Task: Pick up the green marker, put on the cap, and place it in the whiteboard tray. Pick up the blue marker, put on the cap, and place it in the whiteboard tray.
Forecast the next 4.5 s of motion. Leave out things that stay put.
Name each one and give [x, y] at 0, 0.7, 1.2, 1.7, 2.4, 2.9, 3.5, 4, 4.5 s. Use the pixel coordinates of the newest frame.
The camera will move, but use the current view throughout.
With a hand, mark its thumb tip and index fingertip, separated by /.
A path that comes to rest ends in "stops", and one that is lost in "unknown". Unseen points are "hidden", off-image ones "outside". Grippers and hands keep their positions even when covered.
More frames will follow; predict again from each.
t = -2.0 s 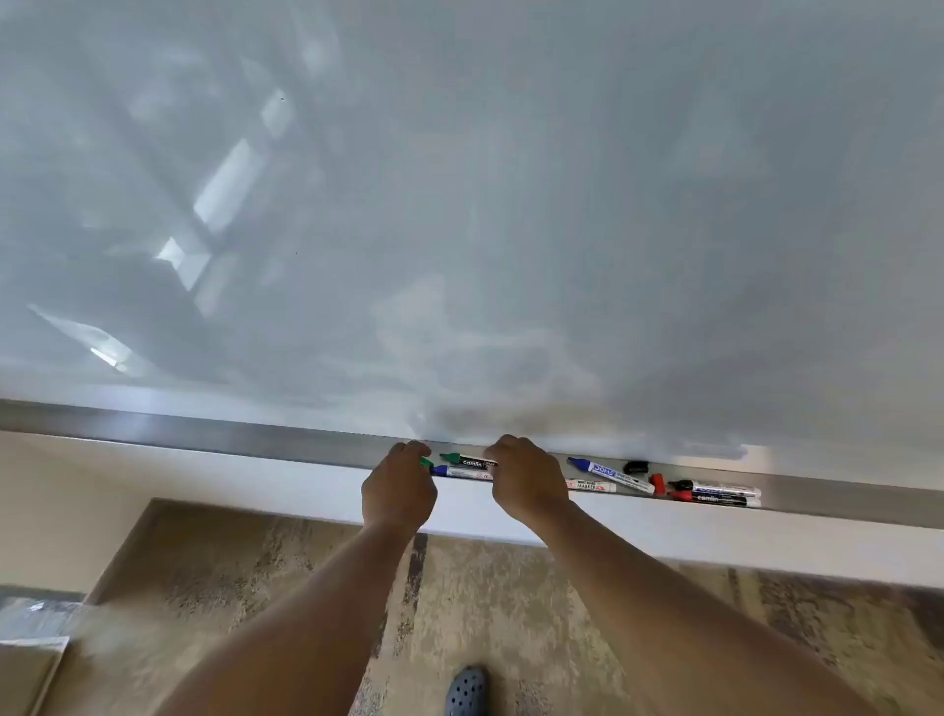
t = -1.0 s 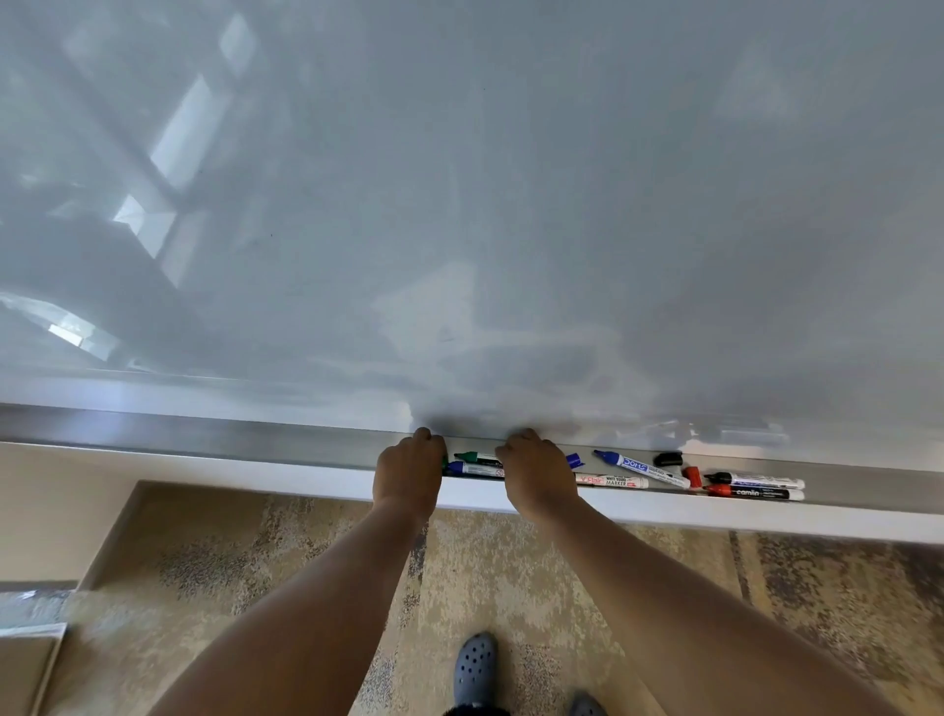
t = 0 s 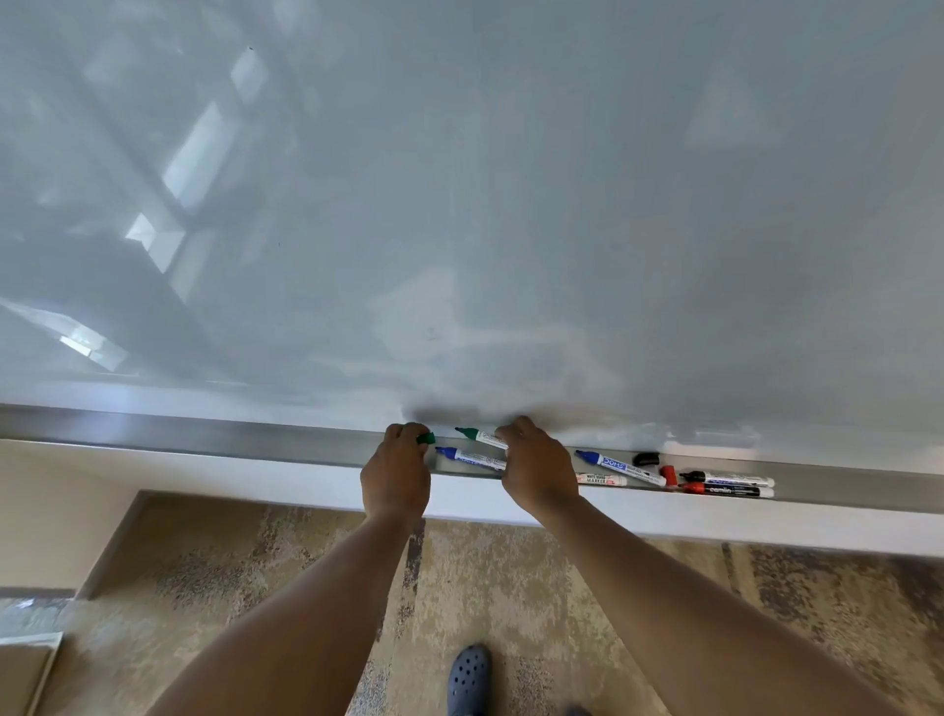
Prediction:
green marker: [488, 438] [487, 441] [498, 425] [490, 409] [483, 443] [482, 455] [475, 454] [483, 458] [483, 458]
green marker cap: [426, 438] [438, 436] [456, 422] [453, 410] [451, 441] [456, 452] stops
blue marker cap: hidden hidden hidden [409, 497] [406, 472] [404, 459] [403, 456] [413, 459] [406, 455]
left hand: [412, 451]/[424, 432] [427, 443]/[444, 433] [444, 430]/[451, 419] [434, 417]/[441, 404] [436, 445]/[437, 433] [412, 453]/[410, 442] [410, 455]/[394, 443] [415, 457]/[408, 451] [409, 455]/[412, 444]
right hand: [518, 463]/[497, 436] [512, 462]/[494, 434] [511, 441]/[499, 427] [507, 427]/[496, 413] [507, 455]/[487, 438] [505, 465]/[490, 446] [501, 472]/[487, 459] [478, 474]/[475, 460] [486, 476]/[472, 460]

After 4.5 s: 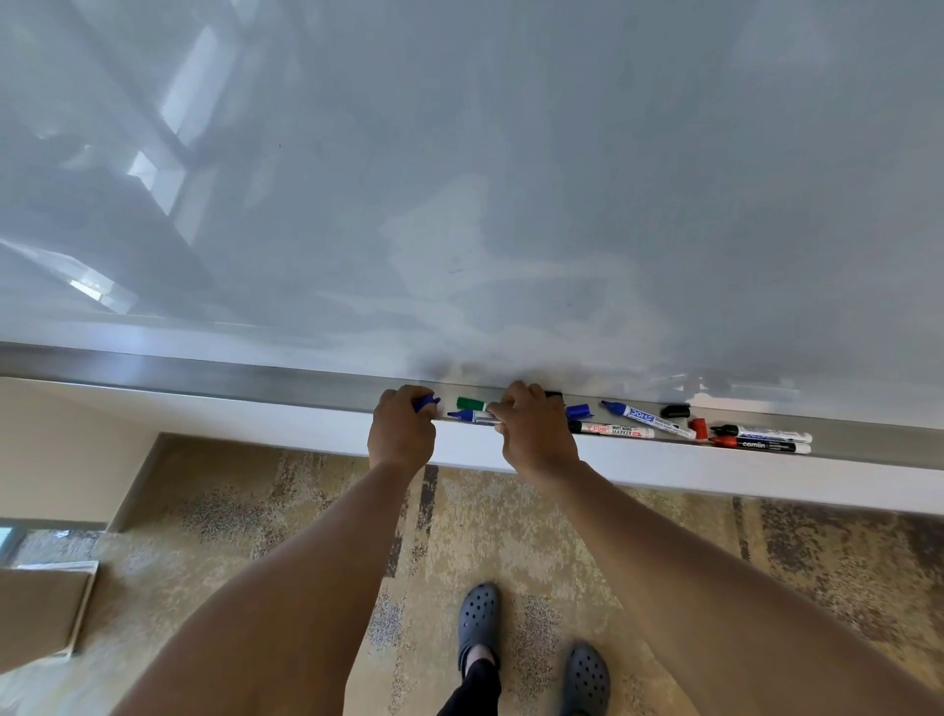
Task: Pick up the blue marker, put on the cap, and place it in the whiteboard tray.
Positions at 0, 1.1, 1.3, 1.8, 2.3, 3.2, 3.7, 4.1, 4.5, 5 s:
blue marker: [481, 418] [568, 295] [581, 279] [635, 206] [633, 204] [521, 376] [514, 402] [508, 408] [501, 407] [517, 415]
blue marker cap: [423, 402] [479, 300] [497, 288] [568, 200] [542, 181] [468, 370] [476, 393] [470, 402] [464, 404] [459, 403]
left hand: [427, 402]/[429, 391] [478, 300]/[488, 276] [493, 283]/[511, 258] [505, 185]/[510, 156] [481, 157]/[482, 129] [446, 361]/[450, 358] [460, 375]/[459, 379] [463, 396]/[458, 389] [460, 406]/[458, 402] [528, 403]/[536, 392]
right hand: [507, 424]/[492, 408] [605, 311]/[589, 286] [622, 295]/[607, 268] [682, 221]/[655, 187] [656, 214]/[635, 185] [558, 384]/[536, 369] [548, 412]/[537, 404] [556, 423]/[536, 408] [547, 433]/[531, 408] [604, 427]/[591, 406]

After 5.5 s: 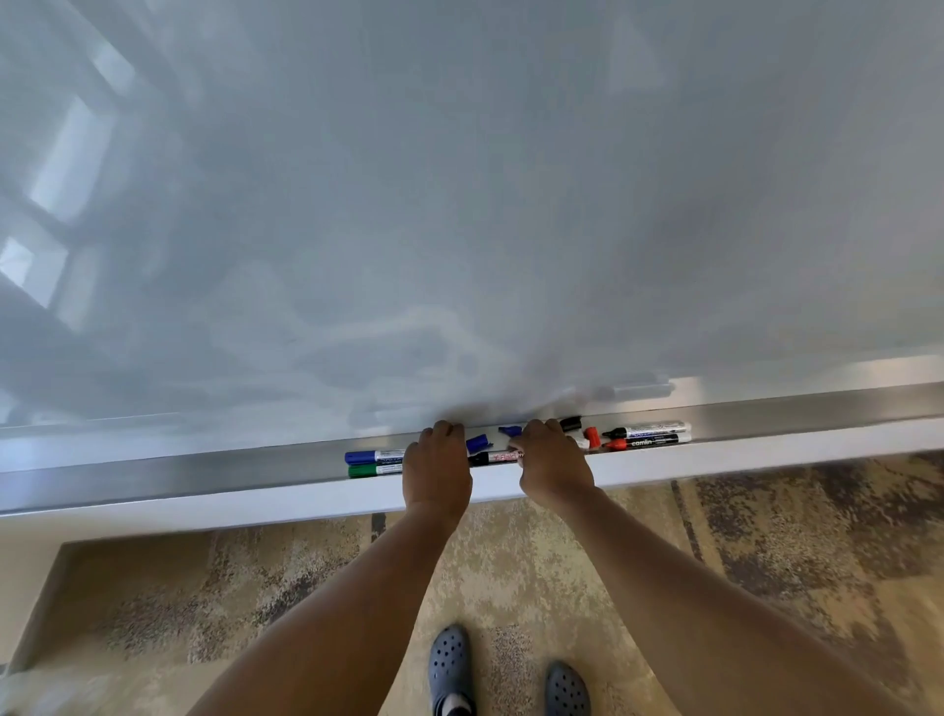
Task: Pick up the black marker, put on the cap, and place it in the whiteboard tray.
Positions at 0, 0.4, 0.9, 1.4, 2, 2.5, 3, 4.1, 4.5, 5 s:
black marker with red print: [504, 456] [512, 457] [521, 450] [519, 431] [558, 416] [585, 367] [606, 301] [505, 435] [504, 454] [496, 457]
black marker cap: hidden hidden hidden [448, 434] [484, 407] [491, 341] [510, 285] [463, 427] [469, 452] [467, 459]
left hand: [451, 453]/[461, 437] [447, 454]/[462, 442] [451, 455]/[465, 429] [461, 432]/[459, 421] [480, 414]/[474, 392] [456, 338]/[470, 324] [468, 285]/[478, 267] [444, 426]/[442, 416] [391, 449]/[380, 439] [385, 455]/[342, 443]
right hand: [530, 465]/[511, 437] [536, 463]/[521, 442] [541, 455]/[524, 438] [546, 432]/[525, 418] [582, 406]/[554, 388] [607, 359]/[570, 327] [623, 288]/[598, 265] [529, 423]/[507, 422] [529, 452]/[509, 444] [522, 457]/[502, 441]

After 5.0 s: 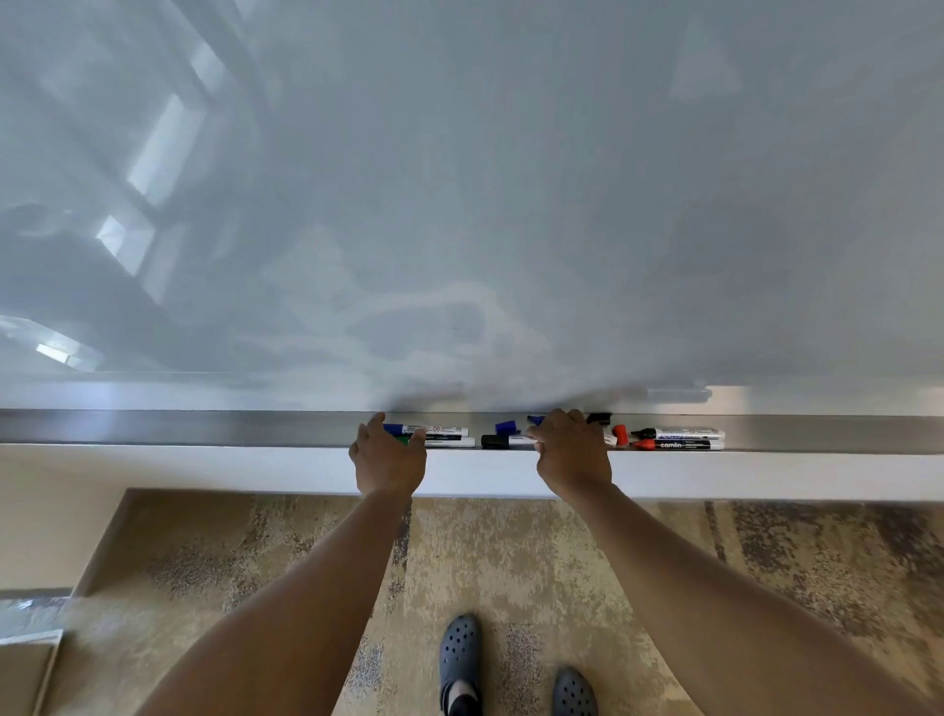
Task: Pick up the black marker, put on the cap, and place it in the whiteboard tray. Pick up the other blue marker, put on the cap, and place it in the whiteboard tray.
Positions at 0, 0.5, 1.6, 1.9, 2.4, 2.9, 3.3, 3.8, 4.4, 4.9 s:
blue marker with bold lettering: [538, 419] [538, 419] [555, 432] [556, 433] [562, 418] [571, 404] [580, 380] [589, 369] [615, 340] [612, 337]
blue marker cap: [506, 428] [506, 428] hidden hidden [497, 420] [486, 421] [506, 385] [521, 367] [551, 330] [541, 319]
left hand: [418, 429]/[380, 415] [420, 426]/[396, 419] [515, 419]/[489, 423] [520, 423]/[498, 424] [503, 418]/[505, 412] [506, 410]/[516, 434] [516, 391]/[520, 372] [533, 379]/[528, 346] [523, 325]/[526, 307] [510, 318]/[515, 295]
right hand: [548, 445]/[530, 429] [546, 456]/[526, 436] [592, 438]/[575, 423] [589, 434]/[575, 423] [593, 433]/[583, 416] [604, 428]/[586, 401] [618, 402]/[595, 376] [629, 382]/[600, 357] [641, 341]/[617, 317] [623, 323]/[603, 302]

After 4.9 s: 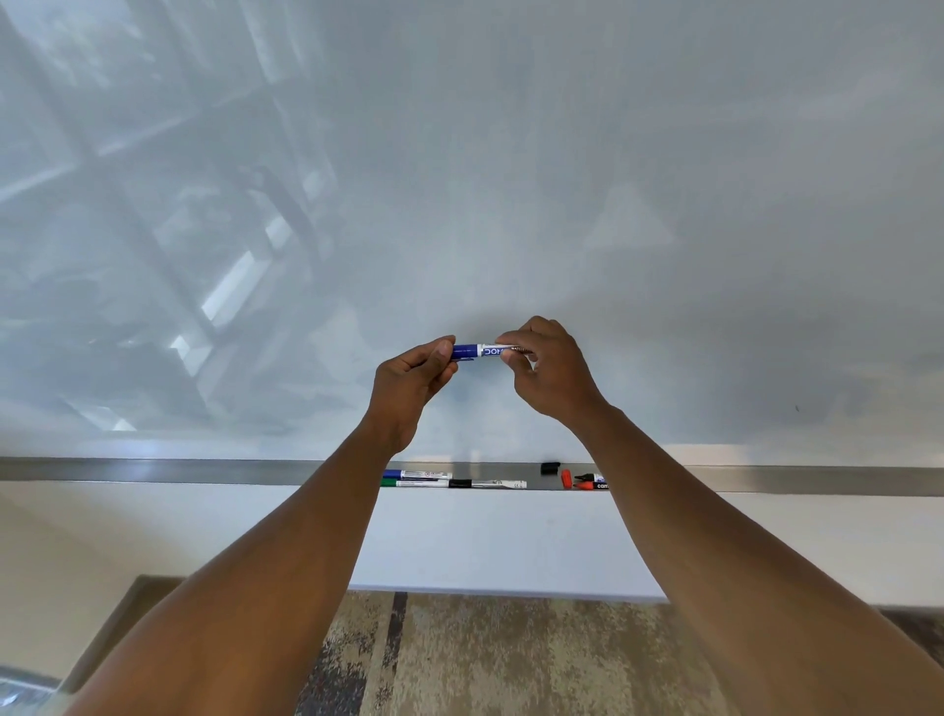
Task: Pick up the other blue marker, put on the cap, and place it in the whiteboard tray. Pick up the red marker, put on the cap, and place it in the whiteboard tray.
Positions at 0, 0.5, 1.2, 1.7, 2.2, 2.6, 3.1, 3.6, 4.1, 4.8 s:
blue marker with bold lettering: [493, 351] [489, 423] [487, 462] [484, 470] [482, 470] [496, 473] stops
blue marker cap: [465, 351] [464, 425] [466, 464] [466, 473] stops
red marker with black barrel: [592, 486] [592, 486] [592, 486] [592, 486] [592, 486] [592, 486] [592, 486] [591, 476] [594, 470] [575, 429]
red marker cap: [566, 478] [566, 478] [566, 478] [566, 478] [566, 478] [568, 480] [571, 481] [568, 477] [564, 473] [534, 430]
left hand: [444, 348]/[450, 339] [450, 425]/[452, 414] [437, 477]/[439, 451] [440, 489]/[439, 463] [443, 483]/[444, 461] [502, 466]/[507, 452] [563, 477]/[572, 471] [567, 479]/[572, 472] [561, 476]/[570, 461] [533, 427]/[539, 420]
right hand: [509, 352]/[499, 342] [511, 426]/[492, 418] [510, 466]/[496, 456] [510, 480]/[494, 464] [511, 486]/[496, 476] [557, 472]/[550, 470] [602, 490]/[596, 476] [606, 490]/[599, 480] [606, 484]/[593, 470] [586, 444]/[569, 427]

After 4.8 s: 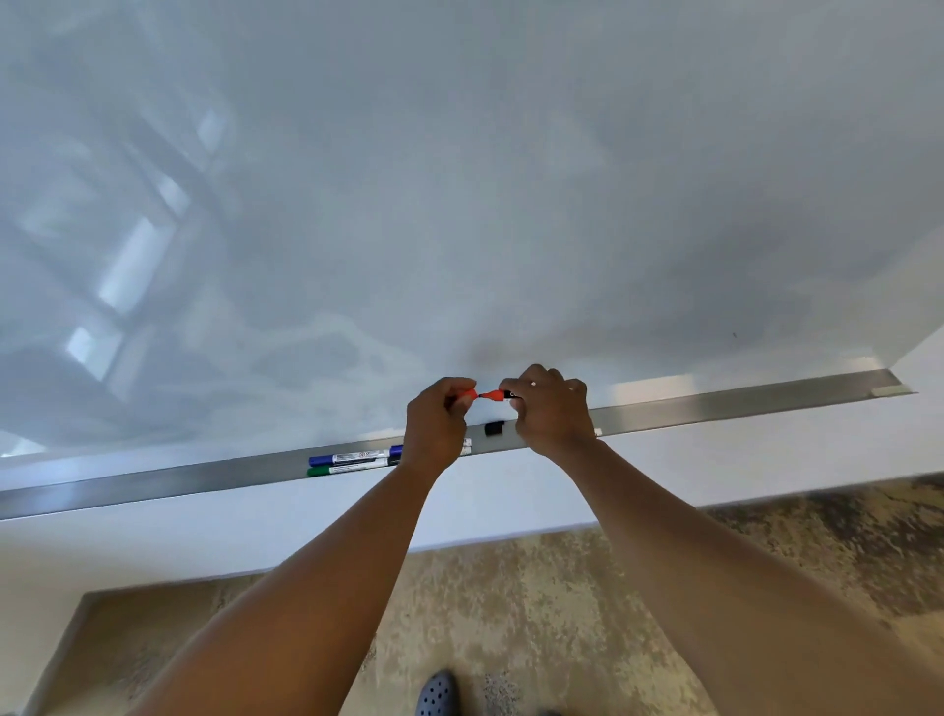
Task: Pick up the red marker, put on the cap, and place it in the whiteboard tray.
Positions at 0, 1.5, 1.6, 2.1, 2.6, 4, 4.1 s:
red marker with black barrel: [506, 394] [421, 218] [427, 216] [442, 234] [468, 356] [512, 441] [511, 442]
red marker cap: [468, 396] [382, 219] [388, 220] [407, 238] [441, 358] [491, 447] [491, 447]
left hand: [464, 395]/[470, 386] [350, 223]/[351, 206] [356, 220]/[359, 205] [379, 238]/[378, 224] [424, 362]/[422, 350] [462, 446]/[457, 432] [465, 444]/[462, 430]
right hand: [522, 405]/[503, 389] [421, 221]/[414, 210] [425, 219]/[417, 209] [435, 237]/[432, 229] [474, 361]/[459, 351] [533, 444]/[517, 439] [531, 443]/[515, 437]

